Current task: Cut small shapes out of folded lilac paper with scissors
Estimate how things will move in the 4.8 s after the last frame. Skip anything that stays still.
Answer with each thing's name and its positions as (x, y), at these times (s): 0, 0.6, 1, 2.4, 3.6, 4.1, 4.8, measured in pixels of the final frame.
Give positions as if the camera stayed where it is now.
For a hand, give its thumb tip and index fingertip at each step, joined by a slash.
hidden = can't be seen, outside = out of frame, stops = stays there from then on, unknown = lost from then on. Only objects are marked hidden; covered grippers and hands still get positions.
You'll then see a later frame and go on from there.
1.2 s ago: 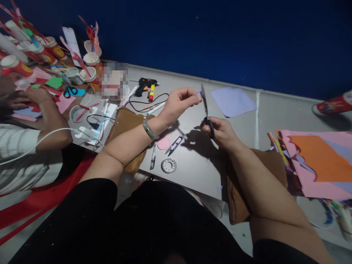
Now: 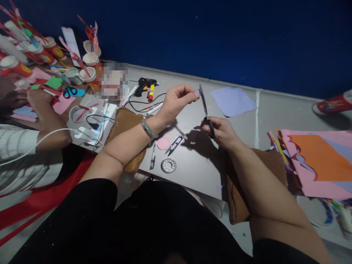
small folded lilac paper piece: (198, 92) (201, 95) (203, 99) (203, 100) (201, 96) (201, 95) (198, 93)
left hand: (200, 92)/(194, 96) (205, 95)/(197, 100) (209, 100)/(198, 104) (211, 100)/(198, 106) (207, 92)/(197, 99) (207, 94)/(198, 99) (202, 91)/(195, 96)

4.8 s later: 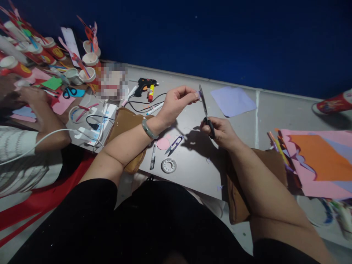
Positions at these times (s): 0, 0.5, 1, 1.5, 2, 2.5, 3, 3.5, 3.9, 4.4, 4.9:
small folded lilac paper piece: (198, 93) (198, 92) (198, 92) (199, 94) (198, 94) (196, 93) (198, 92) (201, 96) (203, 99) (203, 100) (201, 97)
left hand: (202, 91)/(195, 96) (202, 93)/(195, 97) (201, 87)/(194, 96) (203, 93)/(195, 98) (201, 94)/(194, 98) (197, 87)/(192, 96) (201, 90)/(194, 95) (207, 94)/(197, 101) (209, 98)/(199, 105) (210, 97)/(199, 104) (203, 92)/(197, 101)

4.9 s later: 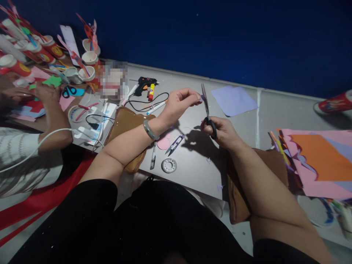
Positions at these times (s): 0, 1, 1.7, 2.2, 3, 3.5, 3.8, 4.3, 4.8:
black-handled scissors: (207, 111) (206, 112) (206, 112) (218, 105) (217, 104) (217, 104) (217, 104) (215, 105) (211, 108)
small folded lilac paper piece: (202, 97) (201, 95) (200, 95) (194, 98) (174, 126) (175, 125) (175, 125) (184, 120) (201, 121)
left hand: (204, 91)/(198, 100) (200, 94)/(197, 98) (200, 95)/(197, 97) (196, 94)/(193, 99) (171, 125)/(173, 122) (171, 122)/(172, 122) (171, 124)/(172, 124) (182, 121)/(182, 119) (199, 119)/(198, 120)
right hand: (196, 126)/(205, 130) (196, 128)/(204, 130) (196, 127)/(205, 130) (207, 114)/(210, 125) (206, 111)/(210, 124) (207, 111)/(211, 124) (207, 113)/(210, 123) (204, 113)/(208, 125) (197, 120)/(205, 121)

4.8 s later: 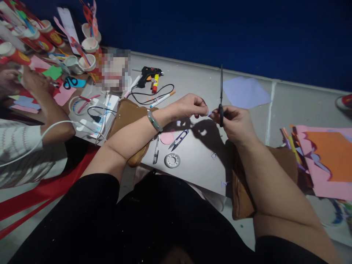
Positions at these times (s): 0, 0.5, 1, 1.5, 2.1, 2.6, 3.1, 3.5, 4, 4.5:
black-handled scissors: (221, 100) (229, 97) (225, 101) (214, 108) (214, 108) (213, 107) (214, 108) (213, 108) (213, 107) (237, 96)
small folded lilac paper piece: (209, 114) (215, 113) (209, 94) (210, 94) (210, 94) (210, 94) (210, 94) (209, 94) (208, 93) (212, 112)
left hand: (206, 113)/(206, 114) (220, 117)/(211, 113) (211, 94)/(204, 95) (207, 95)/(202, 96) (210, 95)/(202, 97) (208, 95)/(202, 96) (209, 94)/(202, 96) (210, 93)/(202, 94) (207, 92)/(202, 94) (210, 110)/(208, 113)
right hand: (204, 114)/(213, 115) (211, 108)/(218, 114) (206, 116)/(214, 118) (202, 124)/(210, 126) (201, 124)/(210, 127) (201, 123)/(209, 126) (201, 123)/(209, 126) (202, 124)/(211, 126) (201, 123)/(211, 126) (215, 109)/(218, 114)

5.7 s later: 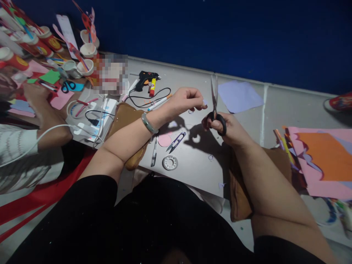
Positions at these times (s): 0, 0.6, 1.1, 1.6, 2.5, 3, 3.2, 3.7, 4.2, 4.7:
black-handled scissors: (215, 109) (209, 112) (210, 112) (210, 111) (224, 101) stops
small folded lilac paper piece: (205, 103) (204, 99) (205, 98) (205, 98) (174, 122) (175, 122) (175, 121) (176, 121) hidden hidden
left hand: (206, 103)/(200, 105) (204, 100)/(196, 100) (205, 98)/(197, 100) (203, 99)/(197, 101) (169, 119)/(172, 118) (166, 112)/(171, 114) (166, 114)/(171, 116) (170, 117)/(177, 120) (169, 117)/(175, 115) (170, 121)/(177, 124)
right hand: (208, 122)/(208, 126) (205, 126)/(206, 131) (205, 124)/(207, 130) (203, 124)/(209, 131) (217, 111)/(216, 121) stops

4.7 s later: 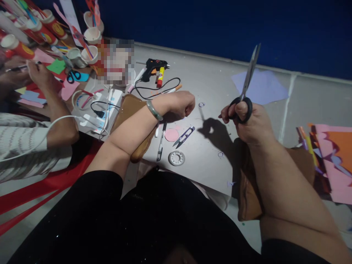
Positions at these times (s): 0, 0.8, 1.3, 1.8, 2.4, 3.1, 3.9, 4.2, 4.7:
black-handled scissors: (245, 91) (243, 92) (243, 92) (243, 93) (242, 92) (239, 96) (252, 91) stops
small folded lilac paper piece: hidden hidden hidden hidden hidden (220, 110) (226, 107) (226, 104) (225, 107)
left hand: (179, 114)/(186, 118) (179, 114)/(185, 117) (177, 115)/(186, 117) (181, 115)/(186, 117) (186, 117)/(190, 119) (218, 114)/(214, 110) (228, 108)/(223, 109) (226, 101)/(222, 105) (224, 99)/(222, 108)
right hand: (236, 102)/(230, 114) (233, 103)/(229, 116) (234, 102)/(228, 116) (233, 102)/(229, 116) (227, 104)/(227, 116) (213, 113)/(223, 114) (222, 106)/(230, 109) stops

